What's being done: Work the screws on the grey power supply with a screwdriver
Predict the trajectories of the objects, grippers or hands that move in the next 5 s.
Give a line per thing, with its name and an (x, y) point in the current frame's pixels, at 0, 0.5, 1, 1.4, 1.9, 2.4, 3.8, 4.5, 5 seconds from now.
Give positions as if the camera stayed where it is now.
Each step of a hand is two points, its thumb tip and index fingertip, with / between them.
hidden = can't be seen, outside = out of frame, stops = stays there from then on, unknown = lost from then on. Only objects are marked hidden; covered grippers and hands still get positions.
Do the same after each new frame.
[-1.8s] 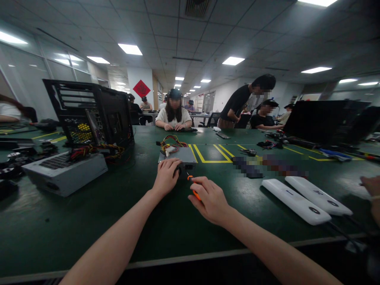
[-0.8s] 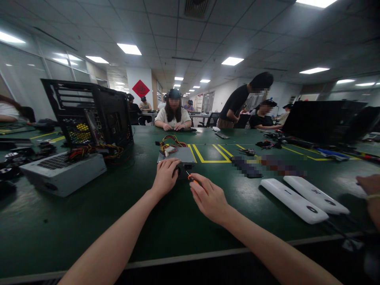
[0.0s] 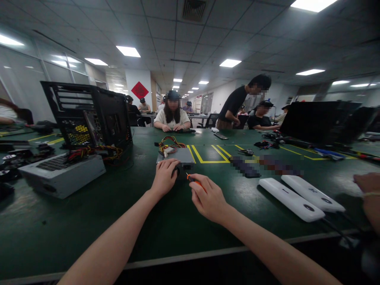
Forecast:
orange and black screwdriver: (192, 180) (193, 179) (191, 181) (190, 183) (189, 182) (192, 179) (188, 186) stops
right hand: (194, 189)/(190, 184) (195, 189)/(191, 184) (193, 193)/(187, 187) (190, 195)/(186, 191) (191, 194)/(188, 190) (196, 189)/(192, 186) (187, 204)/(185, 190) (187, 204)/(182, 192) (184, 206)/(183, 194)

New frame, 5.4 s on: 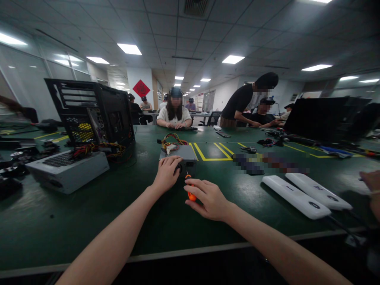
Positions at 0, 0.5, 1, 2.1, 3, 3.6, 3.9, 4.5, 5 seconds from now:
orange and black screwdriver: (189, 181) (190, 181) (191, 182) (189, 182) (191, 182) (190, 173) (194, 169) (193, 171) (191, 177)
left hand: (178, 169)/(184, 160) (178, 169)/(184, 160) (185, 173)/(190, 169) (179, 168)/(184, 160) (179, 168)/(184, 160) (178, 168)/(184, 159) (178, 169)/(184, 159) (178, 169)/(184, 159) (183, 172)/(191, 163)
right hand: (188, 202)/(186, 190) (188, 202)/(187, 189) (191, 199)/(187, 187) (187, 204)/(186, 188) (190, 200)/(189, 187) (190, 191)/(190, 182) (199, 178)/(193, 175) (193, 181)/(190, 175) (186, 188)/(183, 181)

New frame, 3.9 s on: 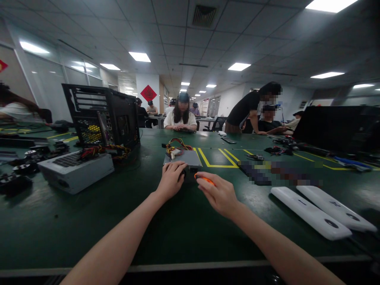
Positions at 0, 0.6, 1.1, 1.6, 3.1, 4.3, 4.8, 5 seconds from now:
orange and black screwdriver: (199, 177) (198, 179) (195, 185) (191, 190) (196, 183) (194, 188) (194, 188) (191, 188)
left hand: (182, 175)/(188, 165) (182, 175)/(189, 166) (187, 179)/(196, 170) (189, 179)/(197, 168) (183, 178)/(187, 164) (184, 176)/(190, 172) stops
right hand: (204, 187)/(198, 183) (198, 189)/(195, 183) (191, 197)/(187, 189) (192, 197)/(186, 189) (196, 194)/(194, 192) (191, 205)/(191, 195) (191, 204)/(192, 192) (190, 206)/(185, 194)

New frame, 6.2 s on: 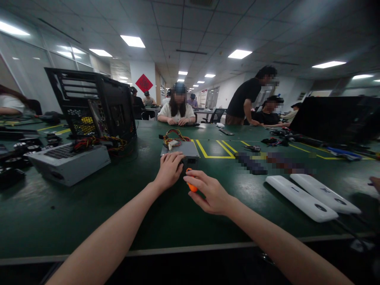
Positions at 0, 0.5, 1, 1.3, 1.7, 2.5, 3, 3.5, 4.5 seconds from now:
right hand: (190, 194)/(185, 181) (188, 196)/(183, 182) (188, 196)/(185, 186) (189, 194)/(186, 183) (187, 196)/(186, 182) (186, 197)/(189, 186) (187, 197)/(189, 184) (187, 196)/(184, 182) (184, 201)/(180, 186)

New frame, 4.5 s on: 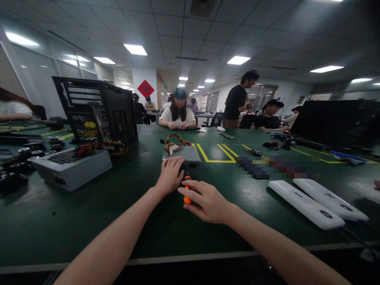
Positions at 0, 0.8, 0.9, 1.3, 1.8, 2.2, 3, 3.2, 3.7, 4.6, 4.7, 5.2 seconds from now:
orange and black screwdriver: (188, 184) (192, 183) (191, 181) (199, 175) (196, 176) (196, 175) (197, 177) (195, 177) (196, 174) (202, 172) stops
right hand: (186, 207)/(182, 192) (189, 201)/(186, 191) (192, 196)/(184, 190) (198, 184)/(198, 180) (198, 185)/(194, 175) (199, 185)/(194, 176) (197, 186)/(196, 180) (194, 189)/(192, 183) (198, 185)/(194, 180) (203, 178)/(203, 170) stops

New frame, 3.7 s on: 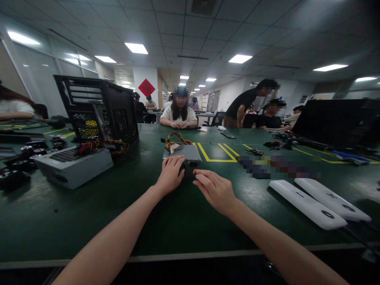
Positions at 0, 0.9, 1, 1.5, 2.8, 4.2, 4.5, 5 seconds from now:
orange and black screwdriver: (197, 173) (203, 171) (204, 170) (203, 171) (198, 175) (192, 181) stops
left hand: (183, 170)/(187, 159) (183, 169)/(187, 159) (183, 169)/(188, 159) (182, 169)/(187, 162) (182, 170)/(187, 169) (182, 170)/(188, 166) stops
right hand: (199, 183)/(195, 178) (204, 176)/(204, 169) (205, 176)/(205, 168) (206, 176)/(205, 169) (199, 183)/(197, 175) (192, 198)/(188, 187) (194, 196)/(190, 182) (193, 197)/(188, 184)

